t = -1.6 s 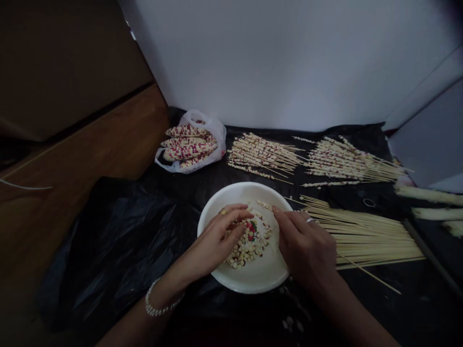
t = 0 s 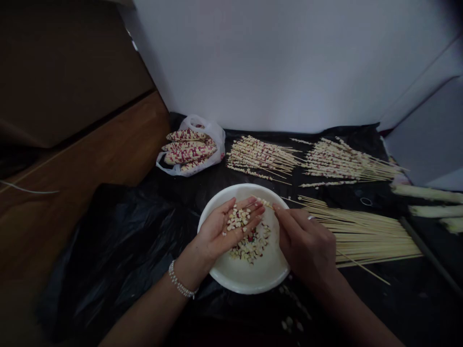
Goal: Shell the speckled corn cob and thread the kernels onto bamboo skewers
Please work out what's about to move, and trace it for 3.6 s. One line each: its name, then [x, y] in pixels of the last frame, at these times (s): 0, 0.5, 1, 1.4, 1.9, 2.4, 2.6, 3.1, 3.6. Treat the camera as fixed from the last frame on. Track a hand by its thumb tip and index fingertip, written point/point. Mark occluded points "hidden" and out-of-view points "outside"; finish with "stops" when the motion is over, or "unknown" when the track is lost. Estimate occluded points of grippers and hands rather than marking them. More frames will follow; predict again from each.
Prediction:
bamboo skewer with kernels: [323, 241] [322, 241] [322, 241] [322, 242] [325, 246] [330, 248] stops
left hand: [241, 201]/[253, 199] [248, 214]/[253, 200] [244, 207]/[250, 197] [250, 224]/[253, 202] [241, 205]/[246, 197] [243, 209]/[248, 194] [241, 206]/[246, 198] [242, 214]/[247, 199] [243, 210]/[248, 200]
right hand: [283, 219]/[273, 208] [282, 222]/[270, 208] [281, 223]/[269, 208] [277, 223]/[267, 211] [277, 225]/[266, 212] stops

